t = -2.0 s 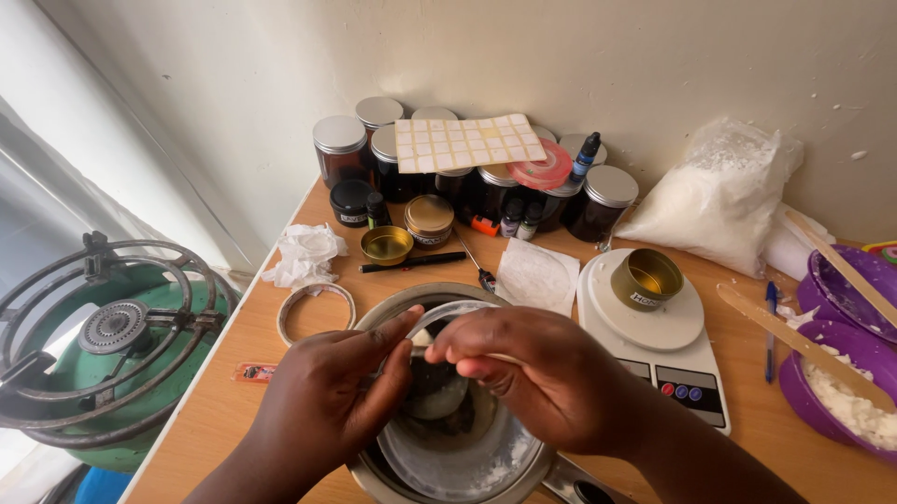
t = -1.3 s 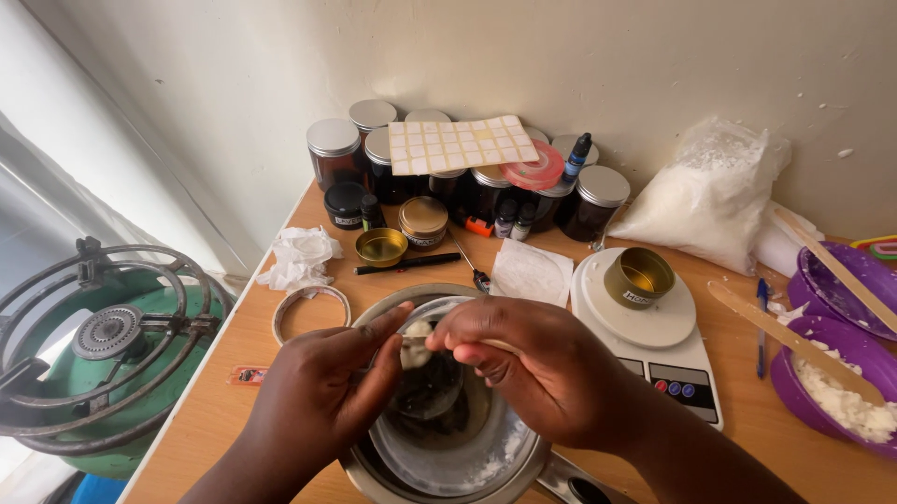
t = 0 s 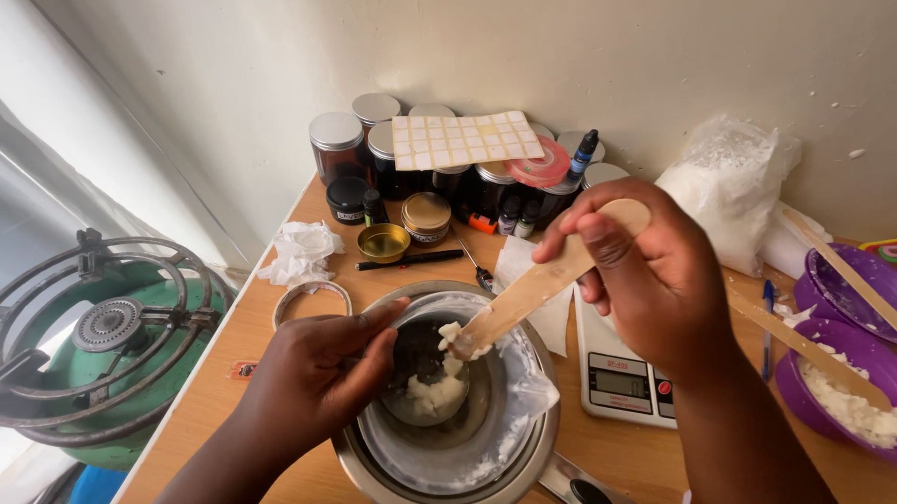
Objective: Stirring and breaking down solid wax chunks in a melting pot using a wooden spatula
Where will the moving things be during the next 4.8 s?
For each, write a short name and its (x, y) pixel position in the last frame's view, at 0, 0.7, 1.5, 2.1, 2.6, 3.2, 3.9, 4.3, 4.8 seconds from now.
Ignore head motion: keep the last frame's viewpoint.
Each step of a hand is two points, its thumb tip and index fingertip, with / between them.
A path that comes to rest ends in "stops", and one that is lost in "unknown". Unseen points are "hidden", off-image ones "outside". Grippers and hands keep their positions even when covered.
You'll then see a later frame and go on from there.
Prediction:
wooden spatula: (549, 279) (659, 253) (547, 267) (659, 235) (623, 290) (589, 287) (549, 284) (550, 291) (444, 377)
left hand: (390, 341)/(405, 327) (395, 354)/(406, 347) (389, 347)/(407, 310) (387, 344)/(404, 306) (380, 325)/(396, 304) (384, 328)/(397, 302) (382, 329)/(396, 300) (382, 330)/(399, 304) (388, 341)/(408, 306)
right hand: (591, 217)/(576, 233) (765, 161)/(734, 185) (583, 200)/(570, 204) (744, 148)/(721, 164) (663, 241)/(653, 246) (647, 239)/(629, 240) (586, 247)/(571, 244) (593, 266)/(564, 265) (462, 378)/(423, 350)

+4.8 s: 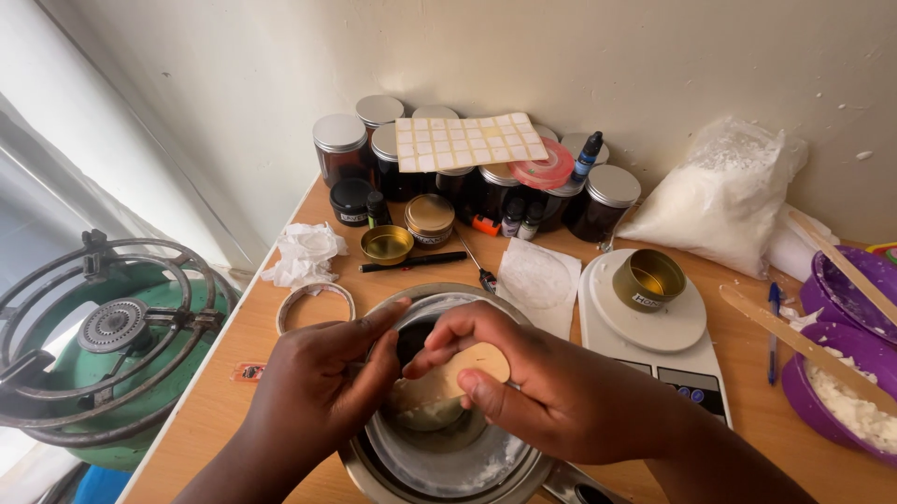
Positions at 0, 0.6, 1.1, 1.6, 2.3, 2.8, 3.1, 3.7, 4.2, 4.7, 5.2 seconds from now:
wooden spatula: (448, 381) (489, 337) (463, 380) (466, 376) (515, 323) (452, 357) (501, 326) (484, 366) (449, 389) (448, 365) (472, 348)
right hand: (466, 382)/(427, 353) (501, 349)/(468, 329) (467, 357)/(447, 357) (463, 361)/(444, 371) (534, 287)/(515, 289) (466, 340)/(437, 339) (530, 296)/(501, 302) (496, 370)/(465, 358) (458, 376)/(432, 382) (458, 374)/(424, 363) (475, 348)/(457, 346)

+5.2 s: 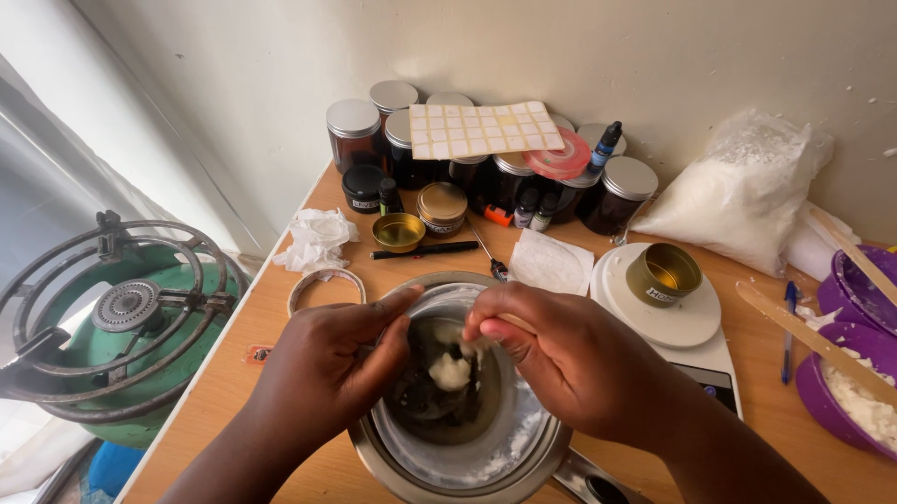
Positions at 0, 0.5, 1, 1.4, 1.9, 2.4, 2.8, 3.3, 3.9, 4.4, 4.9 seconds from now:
wooden spatula: (491, 333) (483, 367) (461, 361) (492, 324) (481, 368) (480, 369) (487, 360) (467, 370) (461, 360) (490, 325) (483, 361)
right hand: (494, 334)/(475, 331) (479, 351)/(460, 367) (471, 362)/(438, 362) (512, 314)/(484, 313) (486, 339)/(473, 355) (486, 345)/(470, 362) (497, 364)/(466, 357) (472, 334)/(460, 349) (474, 346)/(444, 357) (508, 310)/(483, 312) (481, 336)/(475, 346)

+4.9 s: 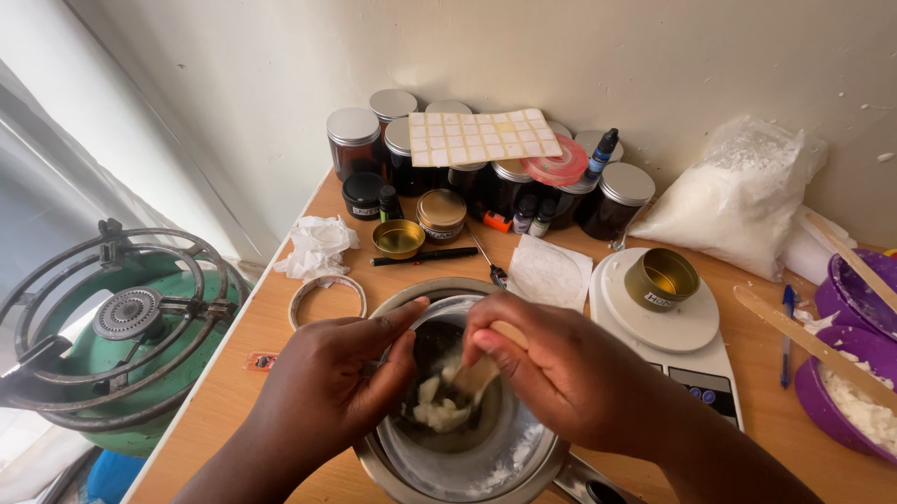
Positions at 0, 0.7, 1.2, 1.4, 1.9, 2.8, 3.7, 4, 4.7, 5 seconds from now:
wooden spatula: (484, 367) (493, 347) (463, 372) (488, 352) (455, 374) (469, 374) (484, 335) (452, 369) (460, 376) (487, 347)
right hand: (481, 342)/(475, 352) (496, 316)/(484, 334) (472, 343)/(453, 354) (486, 334)/(479, 345) (466, 355)/(438, 364) (473, 340)/(464, 355) (493, 345)/(466, 328) (467, 339)/(448, 347) (465, 359)/(443, 373) (490, 335)/(478, 342)

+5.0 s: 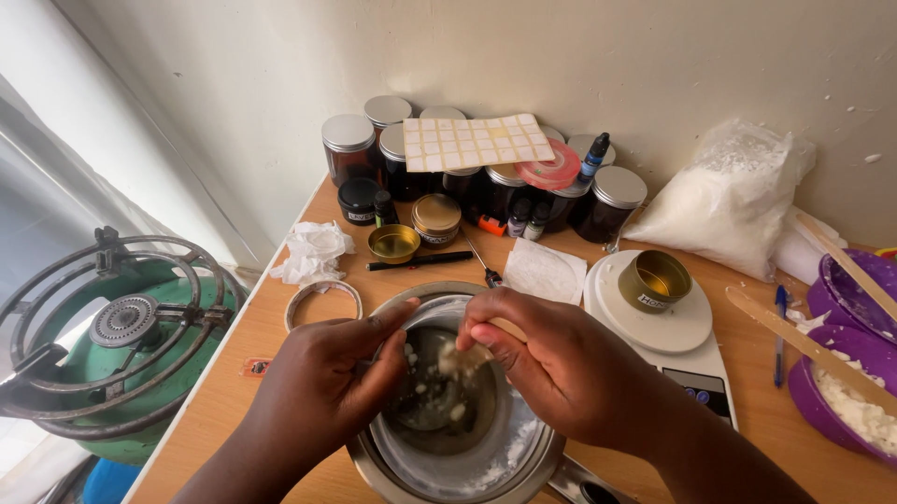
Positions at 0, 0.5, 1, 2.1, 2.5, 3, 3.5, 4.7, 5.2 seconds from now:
wooden spatula: (479, 349) (467, 380) (466, 371) (424, 364) (482, 363) (475, 379) (479, 373) (490, 341) (615, 263)
right hand: (482, 337)/(470, 345) (465, 356)/(456, 376) (456, 385)/(428, 391) (457, 404)/(431, 408) (470, 368)/(463, 376) (467, 384)/(463, 385) (467, 384)/(457, 387) (503, 322)/(477, 331) (683, 191)/(666, 210)

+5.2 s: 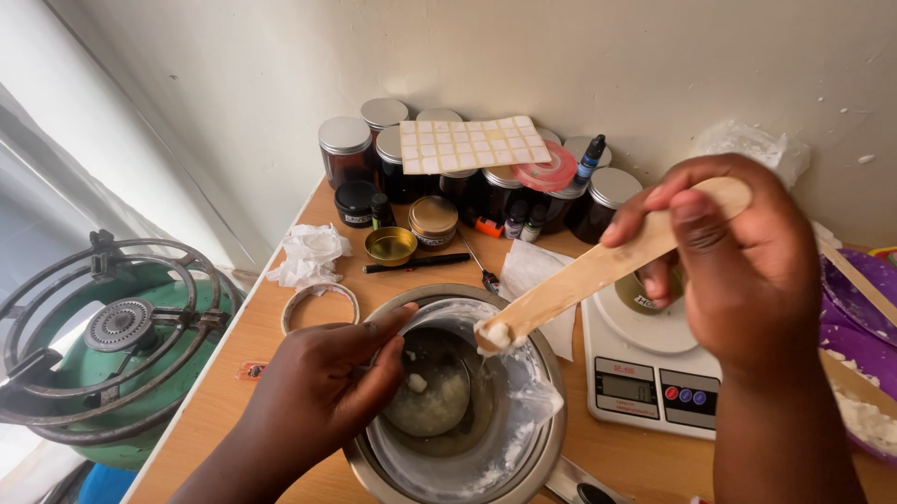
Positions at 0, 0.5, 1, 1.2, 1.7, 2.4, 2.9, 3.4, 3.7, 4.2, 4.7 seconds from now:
wooden spatula: (611, 265) (610, 295) (551, 285) (580, 261) (669, 293) (500, 350) (498, 356) (461, 392) (477, 332) (487, 359) (482, 372)
right hand: (679, 194)/(662, 212) (711, 241)/(656, 253) (592, 247)/(562, 247) (631, 211)/(615, 215) (735, 239)/(711, 242) (543, 337)/(511, 344) (508, 360)/(485, 361) (472, 387)/(452, 379) (497, 324)/(477, 316) (492, 351)/(473, 353) (481, 363)/(468, 369)

